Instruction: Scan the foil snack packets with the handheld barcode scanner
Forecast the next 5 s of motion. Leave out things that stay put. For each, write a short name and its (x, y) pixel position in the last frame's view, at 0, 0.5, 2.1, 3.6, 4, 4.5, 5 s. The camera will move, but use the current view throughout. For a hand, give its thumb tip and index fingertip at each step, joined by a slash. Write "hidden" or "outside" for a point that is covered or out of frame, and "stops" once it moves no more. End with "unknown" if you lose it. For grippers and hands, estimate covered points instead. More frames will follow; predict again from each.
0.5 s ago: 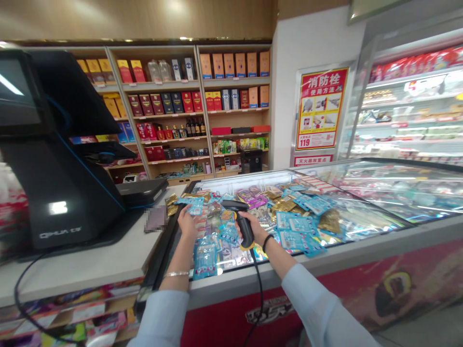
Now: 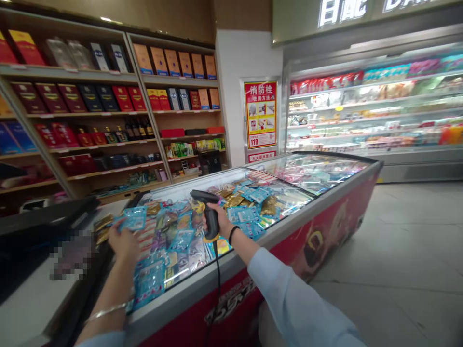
black and yellow barcode scanner: (210, 214) (273, 199) hidden hidden (280, 197) (278, 200) (223, 209)
blue foil snack packet: (132, 219) (230, 201) (254, 222) hidden hidden hidden hidden
left hand: (130, 229)/(125, 220) (234, 205)/(233, 197) (261, 230)/(262, 218) (244, 207)/(244, 208) (242, 208)/(243, 210) (237, 209)/(240, 208) (141, 217)/(146, 215)
right hand: (206, 204)/(201, 212) (273, 190)/(268, 196) unknown

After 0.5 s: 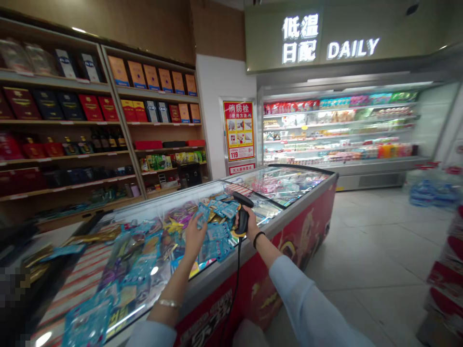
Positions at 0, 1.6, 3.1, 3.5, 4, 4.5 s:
black and yellow barcode scanner: (243, 214) hidden hidden (251, 211) (248, 214) (191, 227)
blue foil snack packet: (201, 218) (225, 238) hidden hidden hidden hidden
left hand: (205, 222)/(205, 214) (232, 246)/(233, 234) (215, 223)/(216, 224) (214, 225)/(215, 226) (209, 226)/(212, 225) (92, 244)/(100, 240)

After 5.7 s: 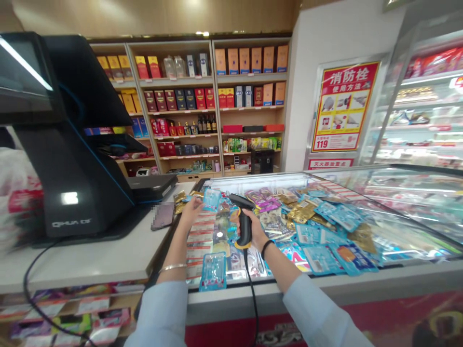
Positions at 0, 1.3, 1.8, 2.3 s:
black and yellow barcode scanner: (245, 221) (244, 223) (248, 221) (305, 204)
blue foil snack packet: (211, 200) hidden hidden (253, 192)
right hand: (242, 208)/(239, 217) (243, 210)/(240, 219) (244, 207)/(241, 214) (306, 192)/(300, 195)

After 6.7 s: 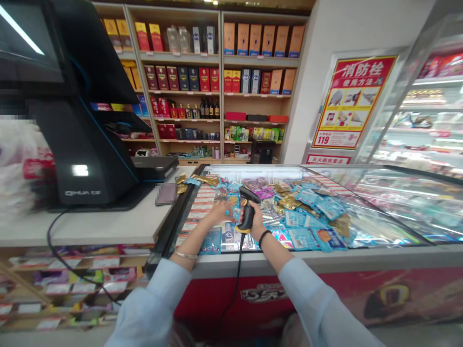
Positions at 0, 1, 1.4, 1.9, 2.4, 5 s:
black and yellow barcode scanner: (247, 211) (251, 210) (250, 213) (249, 214) (260, 212) hidden
blue foil snack packet: (231, 212) (210, 201) (205, 189) (203, 188) (204, 188) (309, 221)
left hand: (234, 222)/(230, 218) (210, 206)/(200, 201) (203, 195)/(202, 192) (201, 194)/(200, 190) (203, 194)/(202, 190) (302, 218)/(299, 217)
right hand: (249, 201)/(245, 209) (252, 200)/(247, 206) (249, 202)/(243, 207) (248, 203)/(244, 209) (262, 200)/(256, 207) unknown

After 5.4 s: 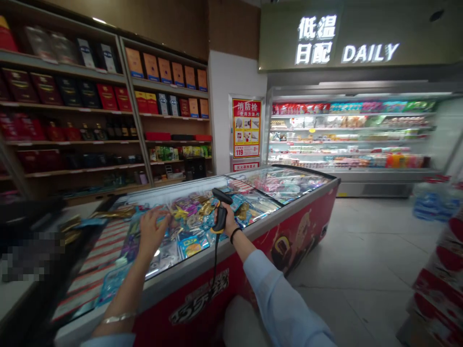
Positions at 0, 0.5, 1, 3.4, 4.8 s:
blue foil snack packet: (114, 282) (114, 282) (118, 276) (124, 234) (126, 234)
left hand: (168, 214)/(169, 214) (90, 254)/(93, 254) (117, 288)/(113, 270) (125, 235)/(109, 224) (126, 238)/(113, 227)

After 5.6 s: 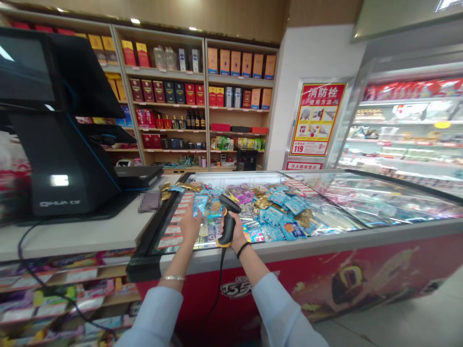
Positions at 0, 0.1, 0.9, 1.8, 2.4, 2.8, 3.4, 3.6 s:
black and yellow barcode scanner: (229, 223) (228, 222) (313, 206) (321, 213) (320, 216) (325, 210) (240, 197) (229, 202)
blue foil snack packet: (200, 205) (198, 206) (263, 196) (276, 214) (279, 218) (275, 215) hidden hidden
left hand: (198, 210)/(192, 198) (198, 210)/(190, 198) (260, 199)/(257, 183) (277, 219)/(276, 210) (282, 233)/(280, 213) (270, 205)/(270, 202) (198, 194)/(200, 194) (202, 199)/(202, 201)
right hand: (229, 212)/(224, 219) (230, 212)/(225, 219) (317, 198)/(310, 200) (321, 207)/(316, 209) (321, 208)/(316, 210) (326, 204)/(320, 206) (239, 190)/(237, 195) (226, 193)/(224, 200)

